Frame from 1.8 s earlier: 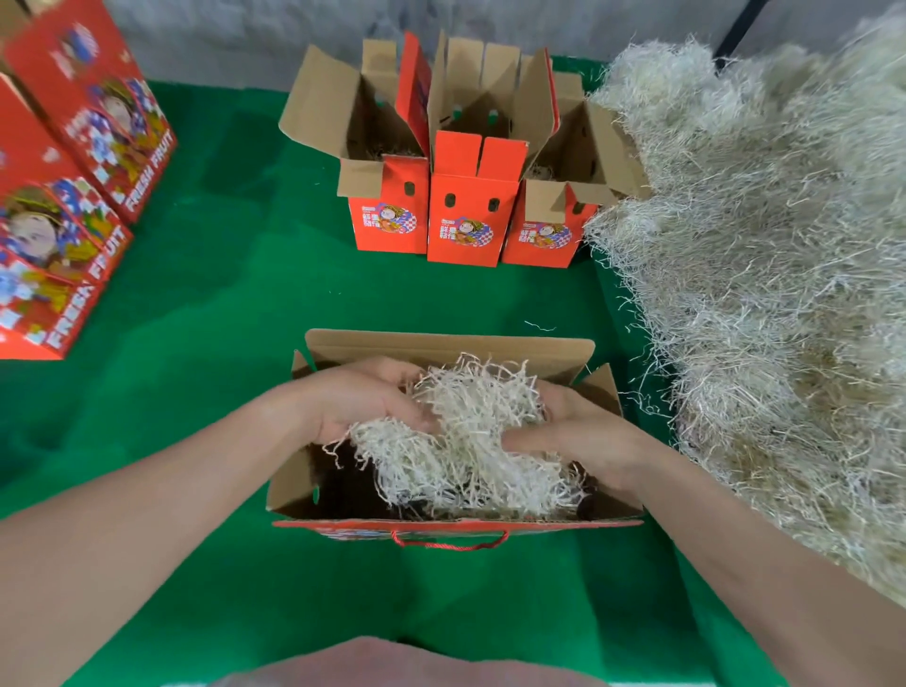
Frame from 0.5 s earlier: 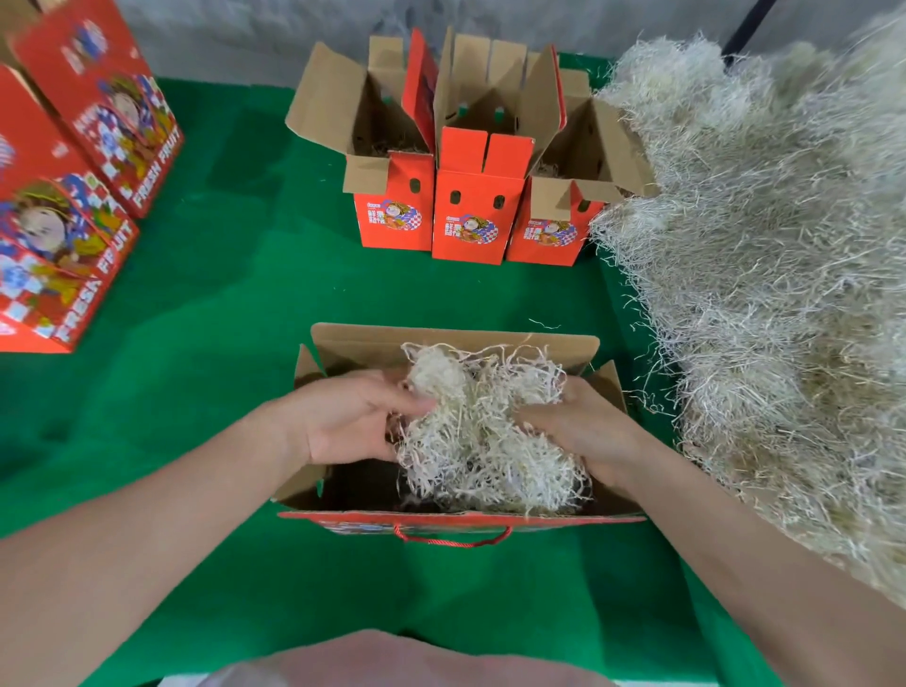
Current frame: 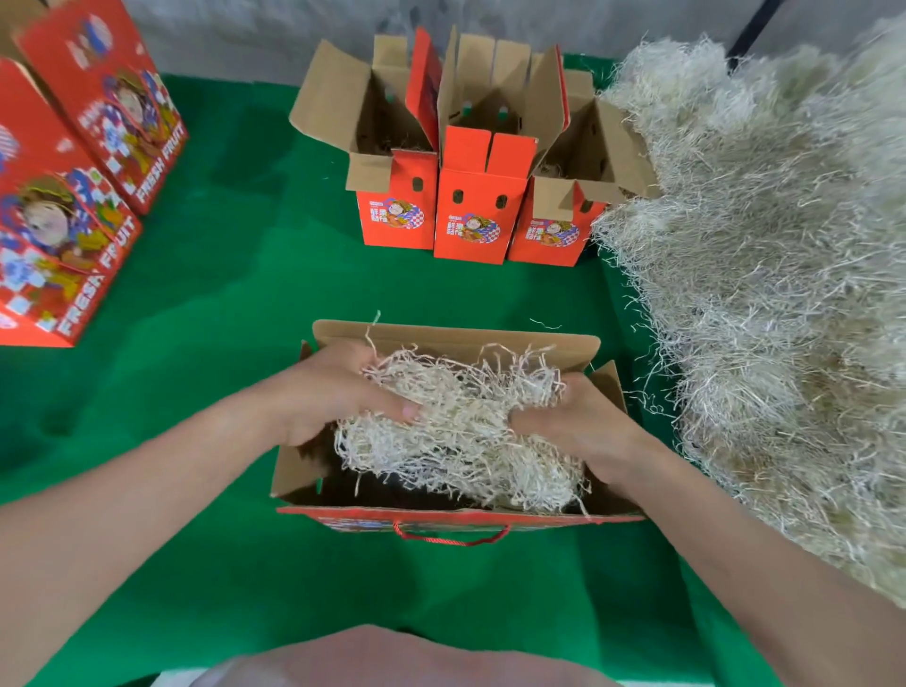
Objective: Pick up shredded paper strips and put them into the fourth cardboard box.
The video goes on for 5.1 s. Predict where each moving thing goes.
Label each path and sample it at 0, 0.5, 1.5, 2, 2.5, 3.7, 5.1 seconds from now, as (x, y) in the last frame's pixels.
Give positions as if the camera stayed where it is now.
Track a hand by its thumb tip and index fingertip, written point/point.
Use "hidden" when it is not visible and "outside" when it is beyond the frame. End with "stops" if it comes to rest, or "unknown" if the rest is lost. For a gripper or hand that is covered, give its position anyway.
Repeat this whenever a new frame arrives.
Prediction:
bunch of shredded paper strips: (460, 428) (473, 420) (470, 425) (460, 434) (459, 446) (463, 426) (486, 429)
left hand: (419, 412)/(385, 350) (426, 432)/(456, 374) (432, 403)/(400, 407) (463, 439)/(441, 404) (410, 423)/(381, 387) (477, 433)/(440, 393) (425, 419)/(435, 411)
right hand: (499, 422)/(511, 387) (485, 430)/(474, 382) (484, 419)/(515, 401) (487, 445)/(471, 413) (504, 436)/(525, 384) (474, 412)/(484, 399) (518, 419)/(529, 381)

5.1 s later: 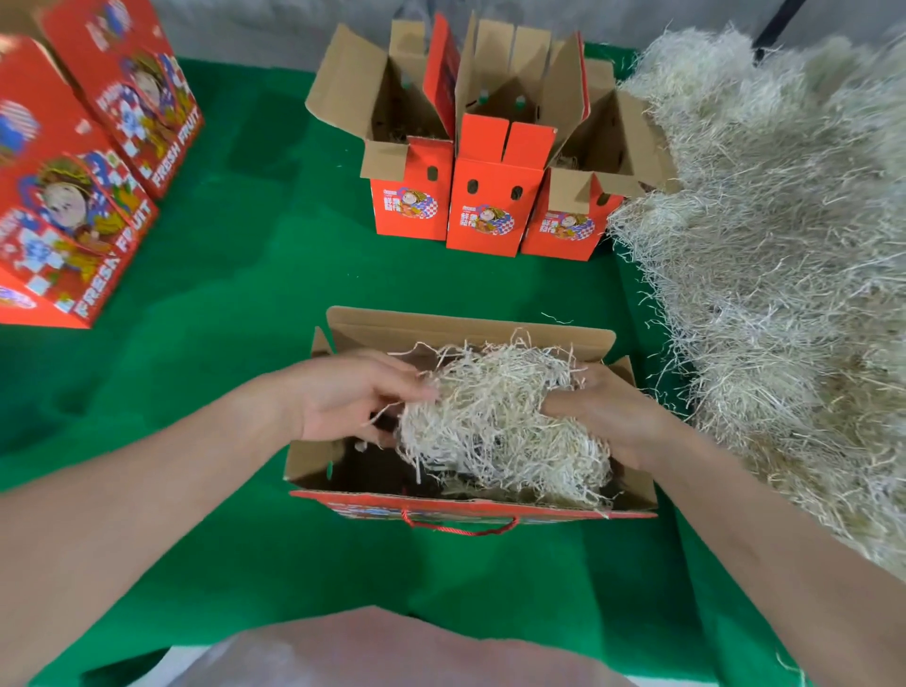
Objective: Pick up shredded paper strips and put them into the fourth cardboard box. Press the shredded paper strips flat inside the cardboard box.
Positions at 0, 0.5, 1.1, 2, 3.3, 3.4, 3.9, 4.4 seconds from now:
bunch of shredded paper strips: (498, 421) (486, 418) (469, 423) (439, 413) (452, 456) (454, 462) (453, 460) (442, 466)
left hand: (438, 409)/(448, 401) (457, 421)/(436, 382) (419, 363)/(406, 361) (443, 429)/(443, 407) (398, 431)/(400, 425) (409, 437)/(404, 432) (409, 447)/(395, 436) (381, 438)/(379, 439)
right hand: (530, 412)/(541, 375) (481, 416)/(497, 384) (521, 422)/(538, 372) (514, 451)/(501, 427) (510, 415)/(509, 412) (506, 428)/(505, 424) (507, 464)/(520, 452) (493, 475)/(477, 473)

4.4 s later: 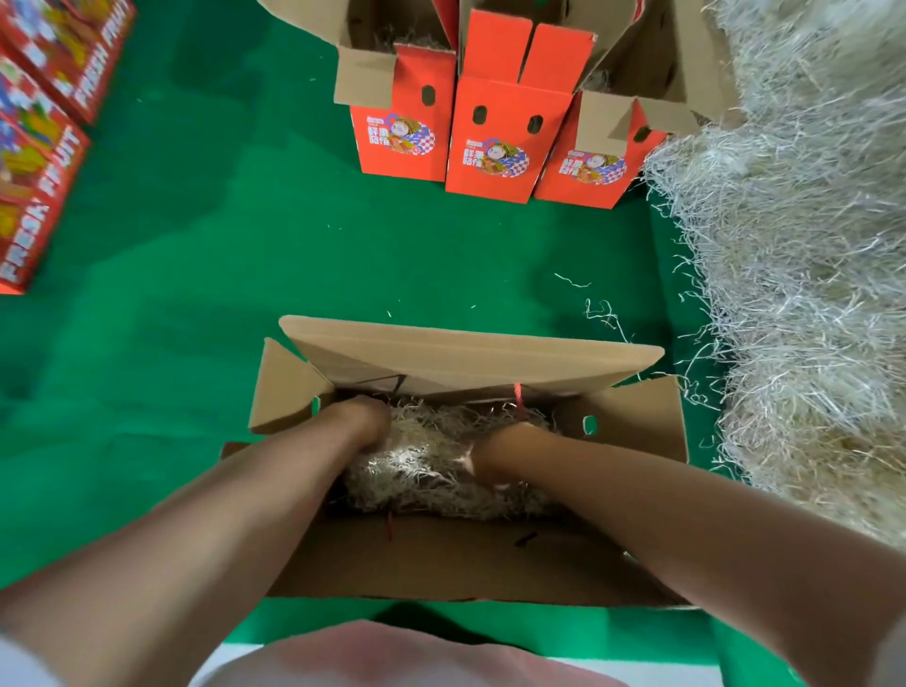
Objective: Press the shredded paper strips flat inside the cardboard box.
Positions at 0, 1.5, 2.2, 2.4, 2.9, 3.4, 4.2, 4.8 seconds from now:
bunch of shredded paper strips: (439, 460) (448, 462) (442, 457) (441, 466) (445, 470) (443, 469) (452, 466) (460, 467)
left hand: (370, 432)/(368, 429) (364, 489)/(374, 472) (349, 461)/(367, 445) (372, 439)/(371, 440) (384, 471)/(428, 438) (384, 482)/(391, 482) (417, 464)/(422, 459) (413, 486)/(439, 472)
right hand: (495, 473)/(478, 463) (447, 451)/(408, 421) (450, 507)/(432, 499) (439, 482)/(413, 476) (458, 464)/(419, 426) (474, 462)/(448, 427) (466, 490)/(441, 480) (526, 447)/(517, 444)

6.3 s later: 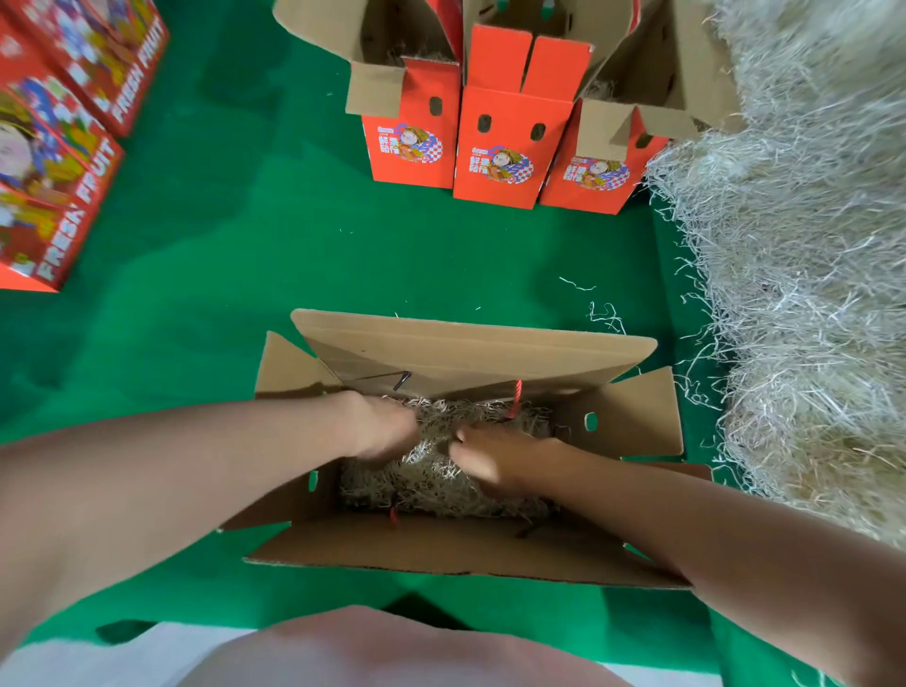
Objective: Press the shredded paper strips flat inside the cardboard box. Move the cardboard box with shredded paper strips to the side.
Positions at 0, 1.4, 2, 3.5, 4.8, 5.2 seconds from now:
red cardboard fruit box: (460, 450) (460, 450) (480, 406) (189, 187) outside (299, 8)
bunch of shredded paper strips: (446, 459) (472, 552) (472, 552) (472, 552) hidden hidden
red cardboard fruit box: (42, 163) (42, 163) (42, 163) (42, 163) (42, 163) outside
left hand: (381, 440)/(395, 424) (426, 403)/(419, 396) (407, 342)/(404, 352) (126, 201)/(76, 133) outside outside
right hand: (457, 459)/(452, 447) (498, 340)/(464, 286) (555, 301)/(568, 312) (219, 166)/(242, 107) outside outside

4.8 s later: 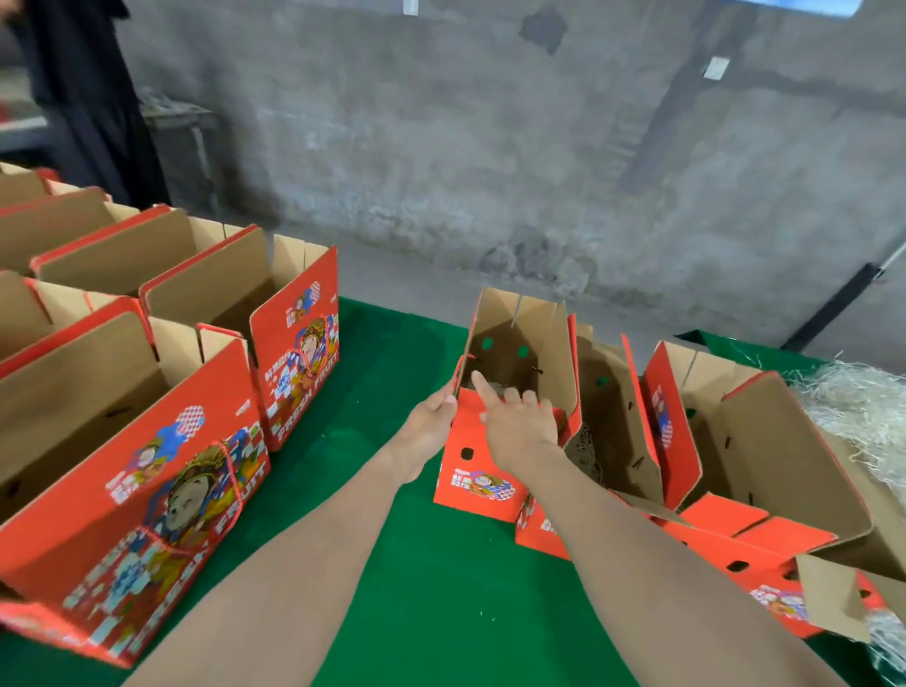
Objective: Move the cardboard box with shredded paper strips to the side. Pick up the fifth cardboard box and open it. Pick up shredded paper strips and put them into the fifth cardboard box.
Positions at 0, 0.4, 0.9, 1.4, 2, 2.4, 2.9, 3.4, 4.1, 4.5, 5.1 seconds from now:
red cardboard fruit box: (120, 475) (78, 482) (172, 473) (384, 605) outside outside outside outside outside stops
left hand: (454, 392)/(463, 374) (218, 403)/(195, 353) (151, 530)/(124, 573) outside outside outside outside outside unknown
right hand: (488, 411)/(480, 363) (419, 414)/(421, 362) (312, 505)/(272, 441) outside outside outside outside outside outside outside outside

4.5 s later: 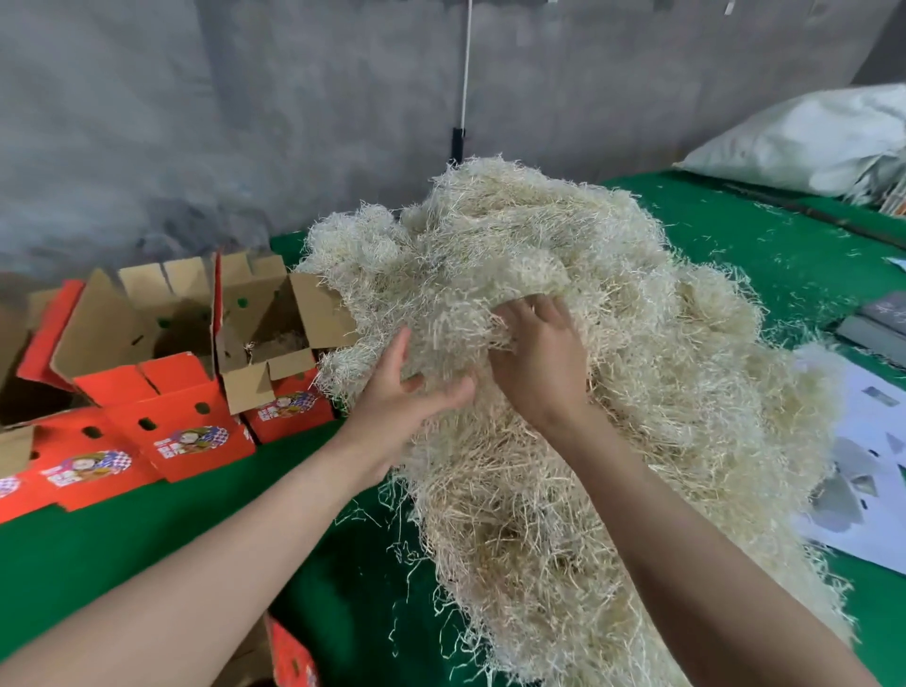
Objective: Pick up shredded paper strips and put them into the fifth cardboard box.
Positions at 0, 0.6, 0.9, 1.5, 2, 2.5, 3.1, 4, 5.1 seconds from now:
clump of shredded paper strips: (460, 340) (448, 358) (431, 324) (407, 367) (416, 345) (452, 274) (465, 237) (440, 237) (428, 326)
left hand: (481, 383)/(415, 318) (424, 373)/(404, 362) (401, 310)/(380, 241) (432, 349)/(380, 317) (424, 307)/(431, 321) (429, 175)/(425, 178) (446, 137)/(446, 136) (416, 126)/(426, 137) (418, 336)/(402, 321)
right hand: (502, 345)/(496, 298) (522, 370)/(492, 305) (507, 333)/(491, 292) (467, 341)/(461, 314) (479, 326)/(478, 293) (532, 336)/(541, 312) (506, 349)/(518, 333) (479, 389)/(498, 360) (545, 239)/(552, 242)

